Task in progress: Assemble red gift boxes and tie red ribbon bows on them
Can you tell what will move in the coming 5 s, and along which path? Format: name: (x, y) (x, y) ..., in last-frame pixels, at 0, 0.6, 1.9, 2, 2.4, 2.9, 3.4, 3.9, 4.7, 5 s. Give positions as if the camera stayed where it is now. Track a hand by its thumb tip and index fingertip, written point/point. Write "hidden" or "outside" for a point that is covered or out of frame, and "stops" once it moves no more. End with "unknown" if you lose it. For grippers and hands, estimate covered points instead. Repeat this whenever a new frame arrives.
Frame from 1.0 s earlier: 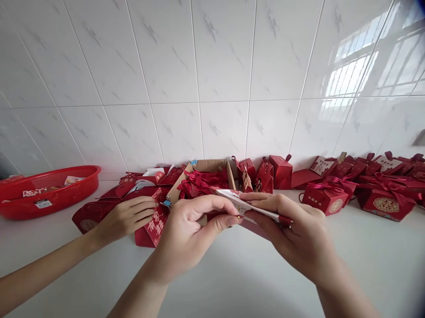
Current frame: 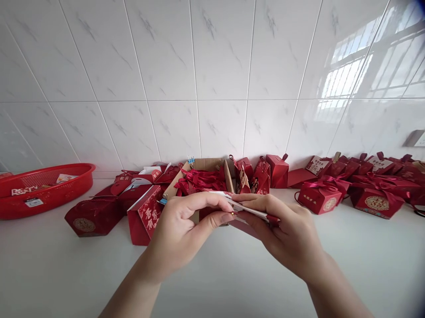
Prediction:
red gift box with white wedding card: (242, 213) (241, 212) (241, 214) (241, 213) (244, 214) (238, 212) (237, 221) (247, 215) (239, 221) (237, 224)
red strap handle: (212, 214) (210, 214) hidden hidden hidden hidden (208, 222) (205, 214) (218, 228) (209, 233)
left hand: (230, 212)/(236, 217) (229, 212)/(235, 215) (222, 210)/(231, 212) (222, 210)/(229, 212) (219, 211)/(234, 219) (226, 221)/(225, 233) (235, 225)/(215, 194) (200, 186)/(194, 203) (225, 220)/(238, 221) (226, 230)/(242, 233)
right hand: (249, 212)/(239, 210) (248, 214)/(239, 212) (243, 214)/(236, 210) (244, 215)/(236, 211) (245, 219)/(239, 217) (247, 226)/(241, 230) (234, 238)/(239, 233) (255, 235)/(255, 242) (244, 242)/(241, 245) (244, 246)/(243, 251)

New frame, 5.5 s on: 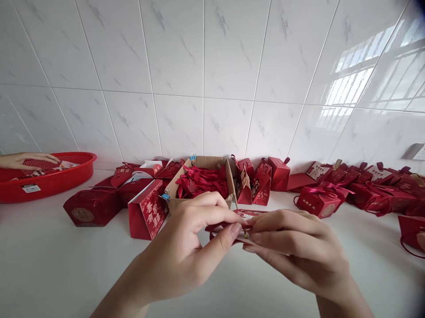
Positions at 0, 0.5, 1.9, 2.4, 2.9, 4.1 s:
red gift box with white wedding card: (247, 223) (248, 223) (259, 216) (261, 214) (250, 216) (243, 243)
red strap handle: (218, 231) (218, 230) (228, 237) (233, 239) hidden (232, 198)
left hand: (236, 228)/(247, 238) (236, 228)/(242, 246) (246, 243)/(249, 239) (241, 245)/(253, 243) (240, 227)/(252, 238) (225, 203)/(232, 199)
right hand: (254, 245)/(252, 248) (253, 245)/(253, 251) (263, 238)/(258, 252) (261, 239)/(257, 258) (257, 232)/(259, 248) (240, 209)/(244, 199)

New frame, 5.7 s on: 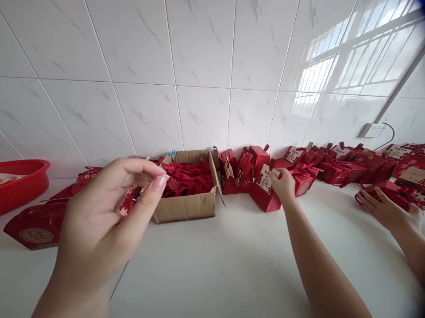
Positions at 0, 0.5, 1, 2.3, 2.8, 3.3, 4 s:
red gift box with white wedding card: (267, 187) (272, 189) (256, 172) stops
red strap handle: (272, 164) (276, 165) (265, 149) stops
red floral gift box with gold characters: (129, 202) (129, 202) (129, 202) (119, 220) (132, 223) (158, 230) (204, 218)
right hand: (272, 171)/(275, 172) (275, 183)/(279, 181) (262, 188)/(264, 185) (254, 194)/(255, 191) (269, 174)/(267, 174) (197, 237)/(202, 179) (222, 190)/(233, 183)

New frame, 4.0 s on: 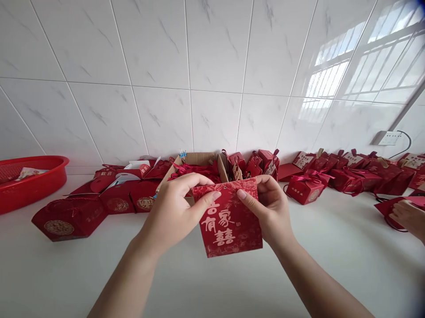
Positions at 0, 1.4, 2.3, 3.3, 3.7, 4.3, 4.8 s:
red floral gift box with gold characters: (229, 218) (240, 285) (233, 296) (216, 285) (216, 288) (217, 288) (239, 275)
tan strap handle with gold stud: hidden hidden hidden hidden hidden (192, 187) (183, 162)
cardboard box of red ribbons: (194, 172) (195, 188) stops
left hand: (217, 191)/(215, 191) (171, 258)/(195, 231) (207, 210)/(214, 209) (207, 210)/(203, 205) (188, 191)/(195, 180) (197, 192)/(193, 198) (187, 172)/(192, 183)
right hand: (242, 192)/(252, 186) (224, 256)/(213, 261) (219, 274)/(218, 279) (220, 272)/(215, 278) (221, 272)/(215, 280) (220, 273)/(216, 281) (221, 249)/(228, 253)

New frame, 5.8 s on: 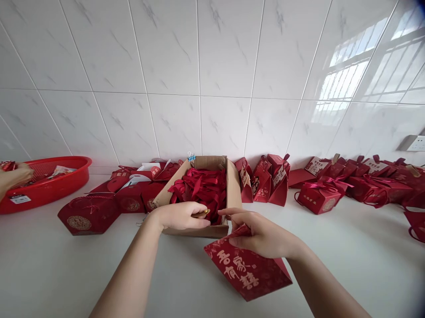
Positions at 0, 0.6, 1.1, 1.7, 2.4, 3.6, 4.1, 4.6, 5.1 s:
red floral gift box with gold characters: (247, 264) (253, 251) (270, 271) (258, 279) (263, 268) (262, 266) (262, 267) (261, 271) (259, 271)
tan strap handle with gold stud: (203, 214) (210, 210) (217, 205) (233, 220) (238, 214) (237, 208) (236, 211) (233, 209) (235, 215)
left hand: (210, 224)/(198, 223) (200, 176)/(193, 193) (217, 208)/(215, 216) (236, 224)/(223, 243) (247, 224)/(231, 228) (245, 208)/(232, 206) (243, 212)/(233, 213) (240, 206)/(228, 204) (243, 220)/(231, 215)
right hand: (233, 242)/(241, 241) (242, 222)/(254, 224) (266, 244)/(277, 251) (265, 266)/(277, 271) (263, 253)/(272, 258) (266, 251)/(273, 261) (267, 254)/(275, 263) (267, 260)/(276, 267) (267, 260)/(278, 267)

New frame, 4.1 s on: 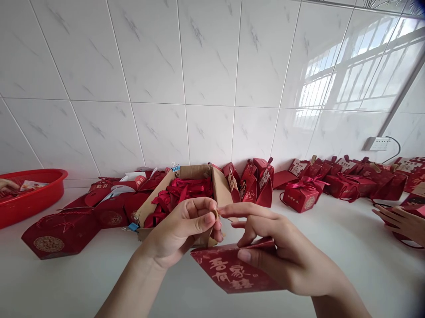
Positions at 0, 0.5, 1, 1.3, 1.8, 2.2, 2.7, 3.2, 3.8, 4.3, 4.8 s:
red floral gift box with gold characters: (237, 268) (236, 271) (234, 272) (234, 272) (231, 270) (231, 269) (236, 231) (231, 243) (231, 262) (241, 254) (231, 261)
tan strap handle with gold stud: (214, 216) (210, 214) (211, 219) (212, 220) (209, 218) (208, 213) (189, 224) (198, 229) (210, 234) (215, 232) (178, 224)
left hand: (219, 217)/(212, 218) (215, 211)/(207, 210) (218, 224)/(209, 220) (219, 222)/(211, 220) (219, 219)/(208, 220) (215, 211)/(206, 210) (206, 223)/(206, 226) (214, 232)/(222, 241) (217, 233)/(210, 228) (207, 240)/(198, 232) (171, 216)/(154, 205)
right hand: (243, 255)/(249, 262) (242, 260)/(249, 266) (242, 260)/(251, 266) (242, 260)/(250, 266) (238, 258)/(247, 264) (235, 256)/(242, 261) (238, 211)/(242, 219) (230, 233)/(229, 241) (220, 253)/(244, 248) (236, 232)/(260, 240) (231, 255)/(249, 259)

